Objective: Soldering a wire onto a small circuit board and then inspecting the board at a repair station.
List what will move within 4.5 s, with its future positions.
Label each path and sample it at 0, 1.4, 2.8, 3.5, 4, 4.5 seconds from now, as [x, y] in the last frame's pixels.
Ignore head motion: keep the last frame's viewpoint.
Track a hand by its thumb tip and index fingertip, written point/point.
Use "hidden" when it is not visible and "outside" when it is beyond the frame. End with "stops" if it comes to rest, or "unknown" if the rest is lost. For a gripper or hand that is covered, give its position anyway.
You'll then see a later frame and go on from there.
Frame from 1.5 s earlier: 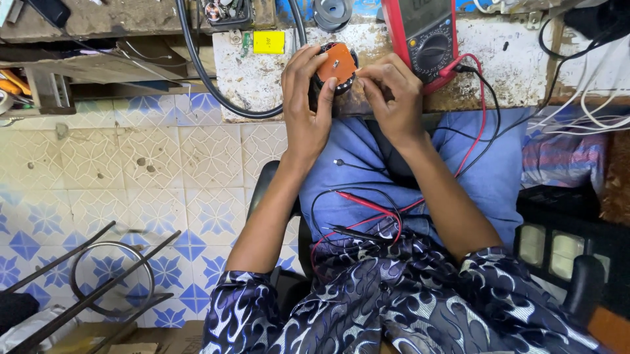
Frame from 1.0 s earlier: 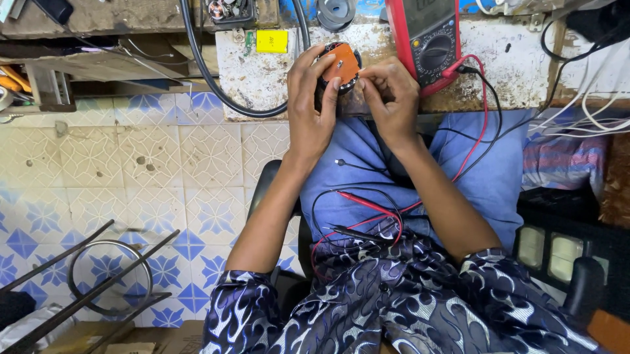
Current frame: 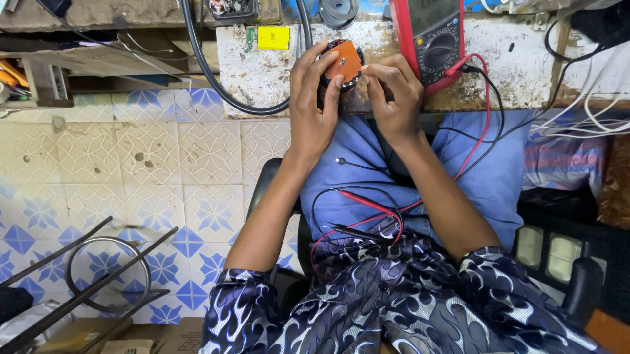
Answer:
right hand: [367, 70]/[364, 68] [365, 75]/[366, 75] [357, 78]/[355, 72] [364, 69]/[365, 72] [371, 62]/[375, 60] [377, 63]/[377, 57]

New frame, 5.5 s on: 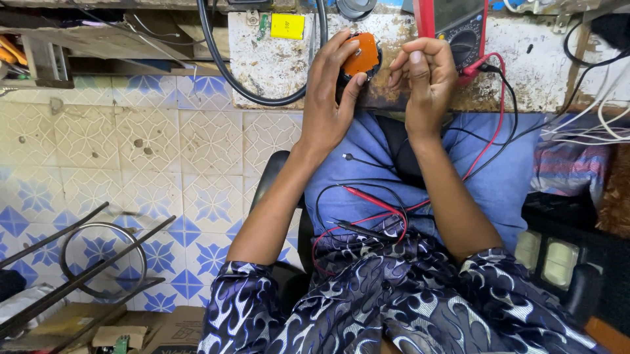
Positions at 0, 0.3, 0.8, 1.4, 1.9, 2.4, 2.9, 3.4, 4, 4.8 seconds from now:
right hand: [416, 51]/[408, 51] [403, 54]/[401, 51] [400, 54]/[401, 53] [388, 65]/[383, 66] [378, 71]/[375, 71] [386, 69]/[383, 68] [389, 69]/[388, 69] [392, 67]/[384, 68] [395, 62]/[391, 58] [392, 64]/[392, 64]

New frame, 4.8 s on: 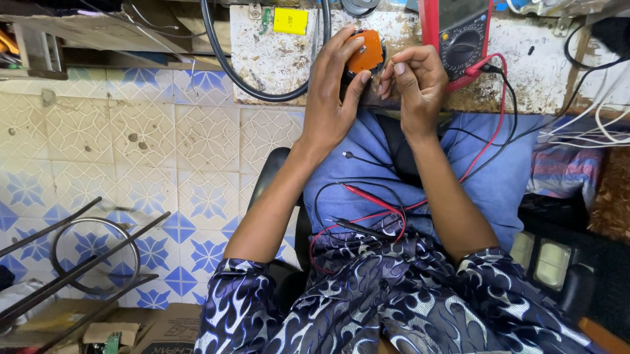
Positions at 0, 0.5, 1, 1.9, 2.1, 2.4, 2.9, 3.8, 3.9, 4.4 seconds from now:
right hand: [397, 61]/[397, 61] [394, 63]/[395, 61] [393, 63]/[401, 60] [393, 61]/[395, 59] [394, 61]/[395, 65] [384, 65]/[385, 67] [383, 66]/[384, 69] [387, 63]/[389, 66] [389, 64]/[390, 67] [381, 69]/[381, 69]

